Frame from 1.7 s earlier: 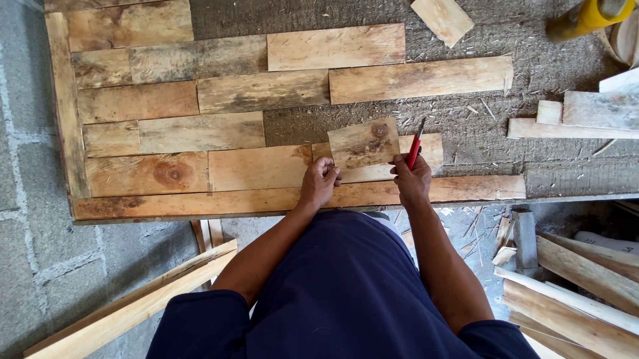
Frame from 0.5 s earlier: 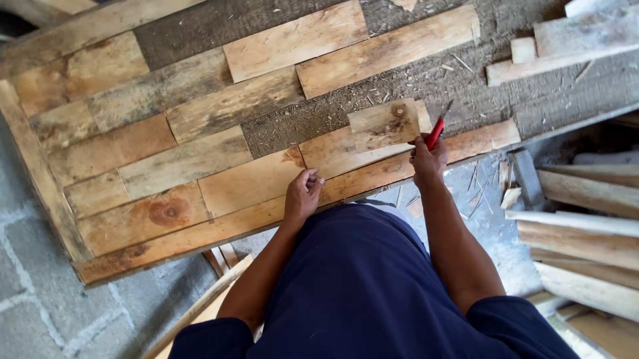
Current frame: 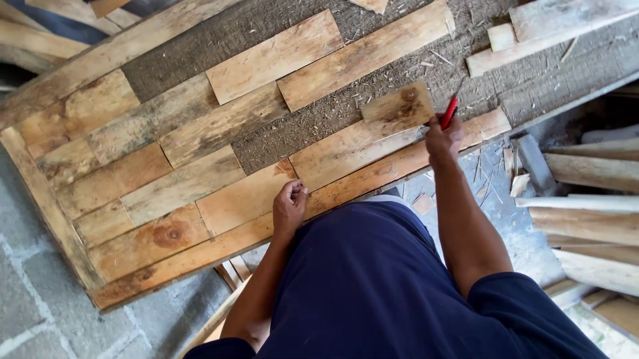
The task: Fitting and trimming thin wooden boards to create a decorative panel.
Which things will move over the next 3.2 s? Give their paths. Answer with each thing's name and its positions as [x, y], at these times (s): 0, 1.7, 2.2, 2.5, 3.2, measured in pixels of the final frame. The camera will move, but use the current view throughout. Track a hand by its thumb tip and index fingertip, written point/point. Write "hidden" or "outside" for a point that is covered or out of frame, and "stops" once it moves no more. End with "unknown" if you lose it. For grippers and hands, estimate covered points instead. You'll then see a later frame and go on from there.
red utility knife: [450, 110] [554, 36] [488, 78] [480, 80] [491, 48]
short board with a dark knot: [397, 110] [423, 100] stops
long whitish board: [569, 14] hidden [580, 43] [575, 41] [586, 29]
left hand: [306, 189]/[302, 182] [363, 175]/[355, 169] [363, 170]/[355, 163] [362, 168]/[354, 161] [362, 146]/[352, 140]
right hand: [432, 116]/[436, 117] [560, 62]/[574, 24] [503, 92]/[496, 61] [494, 94]/[486, 65] [491, 54]/[494, 40]

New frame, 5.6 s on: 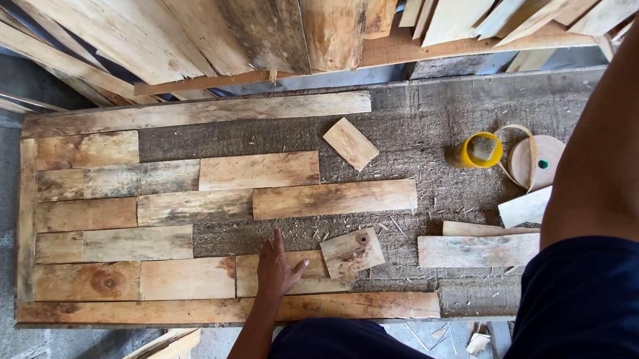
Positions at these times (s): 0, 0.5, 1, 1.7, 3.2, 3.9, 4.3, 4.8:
red utility knife: hidden hidden [561, 216] [349, 228] [334, 181] [322, 181] stops
long pale board with a brown stain: hidden hidden [441, 168] [243, 228] [238, 187] [233, 192] stops
left hand: [308, 261]/[273, 227] [308, 268]/[273, 238] [282, 240]/[285, 218] [164, 255]/[160, 247] [168, 220]/[167, 209] [167, 221]/[166, 211] [166, 219]/[165, 215] [164, 218]/[163, 215]

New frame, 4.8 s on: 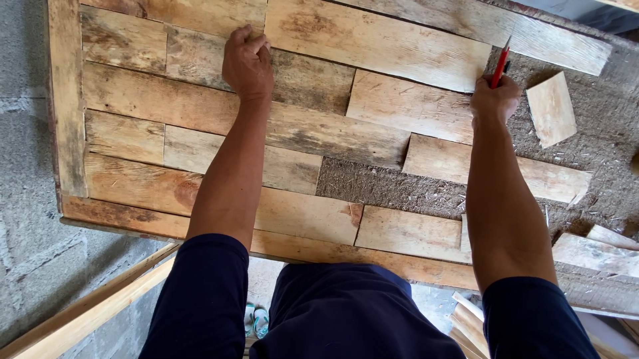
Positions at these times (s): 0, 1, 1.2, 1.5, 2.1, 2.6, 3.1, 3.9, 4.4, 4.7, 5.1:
red utility knife: [500, 66] [502, 64] [502, 65] [502, 69] [518, 82] [529, 140] [497, 136] [474, 56] [471, 55] [469, 55] [467, 59]
long pale board with a brown stain: [377, 45] [378, 45] [380, 43] [381, 42] [377, 40] [381, 24] [384, 26] [381, 28] [378, 29] stops
left hand: [262, 41]/[261, 35] [253, 49]/[258, 31] [259, 51]/[264, 38] [263, 49]/[267, 35] [261, 41]/[264, 30] [414, 61]/[434, 34] [440, 68]/[461, 39] [440, 60]/[454, 45] stops
right hand: [480, 81]/[485, 78] [482, 78]/[485, 77] [482, 78]/[486, 77] [482, 81]/[488, 81] [494, 91]/[497, 94] [528, 152]/[504, 141] [484, 148]/[487, 146] [463, 86]/[491, 44] [460, 83]/[486, 43] [463, 79]/[480, 45] [463, 85]/[476, 53]

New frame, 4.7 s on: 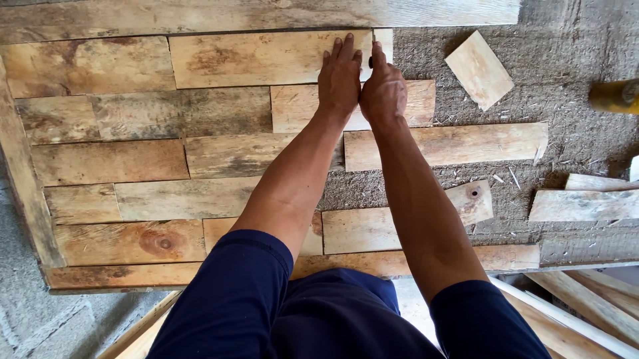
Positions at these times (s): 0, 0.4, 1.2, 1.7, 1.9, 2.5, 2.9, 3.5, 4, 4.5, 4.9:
red utility knife: [373, 56] [373, 61] [370, 88] [369, 90] [368, 91] [373, 86] [369, 53] stops
left hand: [352, 66]/[358, 52] [351, 65]/[358, 50] [347, 65]/[355, 49] [363, 64]/[354, 41] stops
right hand: [376, 80]/[380, 44] [378, 85]/[379, 52] [376, 107]/[376, 75] [376, 113]/[376, 80] [375, 112]/[374, 83] [376, 103]/[380, 77] [372, 72]/[376, 40] [366, 72]/[376, 37] [365, 74]/[375, 40] [362, 71]/[377, 38] [367, 68]/[375, 35]

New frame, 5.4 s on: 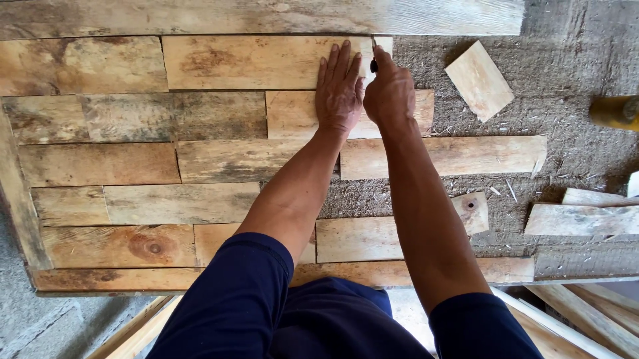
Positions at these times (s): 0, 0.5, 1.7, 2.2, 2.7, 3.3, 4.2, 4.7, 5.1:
red utility knife: [374, 61] [372, 74] [370, 109] [374, 109] [373, 62] [372, 54] [369, 105] [373, 100] [395, 66]
right hand: [383, 81]/[378, 51] [387, 95]/[379, 65] [376, 122]/[374, 96] [378, 126]/[378, 101] [380, 78]/[382, 52] [366, 72]/[382, 43] [377, 124]/[374, 100] [378, 118]/[390, 99] [388, 85]/[392, 80]

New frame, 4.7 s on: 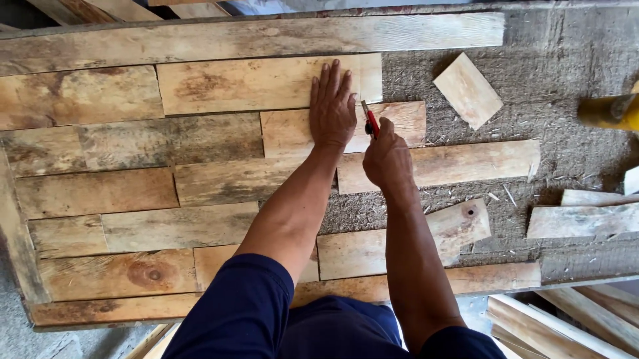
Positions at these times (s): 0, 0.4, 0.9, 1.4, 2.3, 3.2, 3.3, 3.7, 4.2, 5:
red utility knife: [371, 122] [390, 89] [387, 67] [433, 78] [453, 194] [427, 193] stops
long pale board with a brown stain: [270, 84] [268, 86] [265, 88] [258, 88] [254, 90] [242, 70] [244, 70] [251, 71] [260, 77] [260, 77]
small pale wood offcut: hidden hidden [369, 81] [409, 81] [488, 165] stops
left hand: [354, 95]/[348, 70] [352, 96]/[347, 72] [353, 97]/[347, 72] [353, 98]/[348, 73] [311, 88]/[286, 62] [228, 63]/[198, 34] [229, 63]/[198, 34] [228, 63]/[198, 36] [228, 64]/[197, 39] [250, 161]/[247, 141]
right hand: [377, 138]/[387, 119] [384, 107]/[387, 102] [378, 86]/[388, 85] [418, 88]/[419, 93] [440, 203]/[463, 201] [329, 98]/[336, 89] [331, 92]/[334, 85] [338, 91]/[333, 84] [363, 113]/[372, 100] [390, 141]/[404, 132]

